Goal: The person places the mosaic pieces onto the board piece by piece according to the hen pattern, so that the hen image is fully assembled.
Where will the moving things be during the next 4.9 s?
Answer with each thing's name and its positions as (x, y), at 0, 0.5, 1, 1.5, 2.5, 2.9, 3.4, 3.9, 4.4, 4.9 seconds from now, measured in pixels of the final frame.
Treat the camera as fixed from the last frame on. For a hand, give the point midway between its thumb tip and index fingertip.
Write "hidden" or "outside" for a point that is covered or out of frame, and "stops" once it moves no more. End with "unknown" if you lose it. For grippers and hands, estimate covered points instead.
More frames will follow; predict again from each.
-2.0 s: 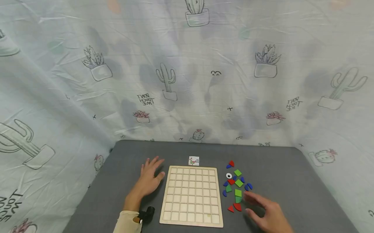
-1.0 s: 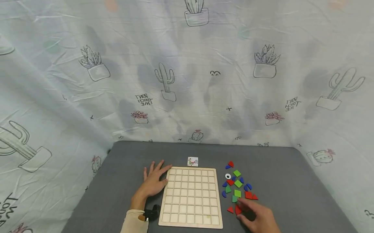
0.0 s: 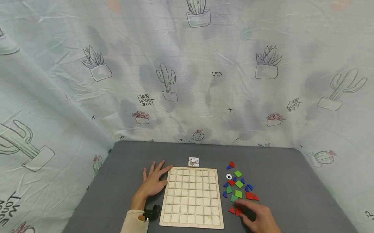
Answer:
red quarter-circle mosaic piece: (238, 212) (238, 214) (232, 203) (203, 177) (179, 177) stops
right hand: (235, 212) (235, 215) (230, 204) (202, 178) (176, 177) (175, 178) (177, 178) (199, 177) (223, 177) (223, 175)

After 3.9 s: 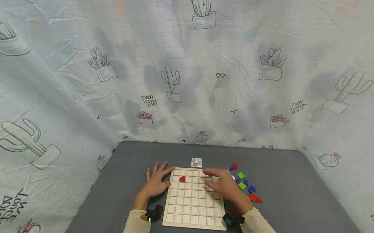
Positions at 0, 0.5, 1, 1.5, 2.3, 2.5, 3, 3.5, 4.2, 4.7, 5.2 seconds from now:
white eye mosaic piece: (233, 177) (233, 177) (230, 177) (229, 177) (215, 179) (208, 180) (191, 183) (181, 184) stops
right hand: (202, 178) (226, 178) (226, 176) (226, 176) (213, 178) (205, 180) (189, 183) (178, 184) (176, 185) (182, 187) (217, 201)

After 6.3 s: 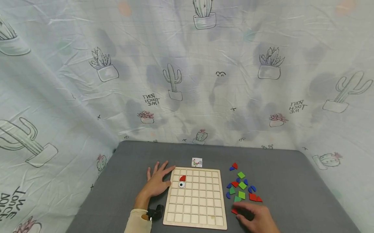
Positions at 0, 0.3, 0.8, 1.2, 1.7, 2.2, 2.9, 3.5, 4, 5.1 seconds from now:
red triangle mosaic piece: (235, 211) (234, 212) (234, 212) (231, 201) (206, 186) (185, 180) (175, 183) stops
right hand: (232, 214) (231, 213) (231, 213) (228, 203) (203, 187) (182, 180) (169, 184) (167, 186) (177, 186) (247, 203)

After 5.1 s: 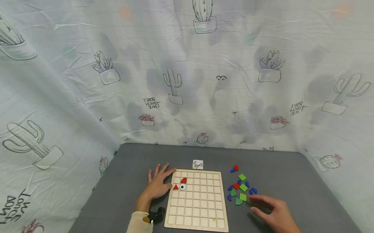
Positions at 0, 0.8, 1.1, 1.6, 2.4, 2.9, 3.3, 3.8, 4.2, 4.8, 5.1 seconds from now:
light green square mosaic piece: (243, 197) (243, 197) (243, 197) (243, 196) (208, 194) (191, 193) (183, 194) stops
right hand: (248, 205) (246, 201) (242, 198) (242, 197) (208, 195) (190, 193) (182, 194) (180, 195) (181, 195) (192, 192) (213, 192)

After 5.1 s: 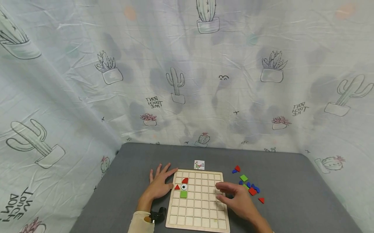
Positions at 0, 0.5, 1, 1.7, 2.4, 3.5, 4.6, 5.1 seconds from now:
light green square mosaic piece: (245, 187) (245, 187) (245, 187) (245, 188) (224, 193) (186, 200) (182, 202) (182, 202)
right hand: (215, 192) (240, 197) (246, 193) (246, 189) (224, 194) (184, 200) (180, 203) (207, 190)

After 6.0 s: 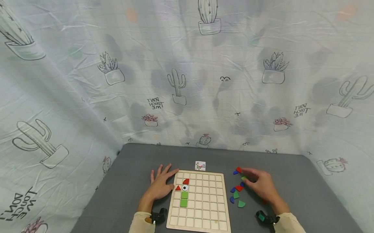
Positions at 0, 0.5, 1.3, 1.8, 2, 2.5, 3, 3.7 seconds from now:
light green square mosaic piece: (244, 179) (246, 181) (240, 181) (222, 193) (214, 200) (200, 211) stops
right hand: (241, 176) (245, 180) (240, 181) (221, 193) (214, 200) (198, 212) (195, 214) (198, 213)

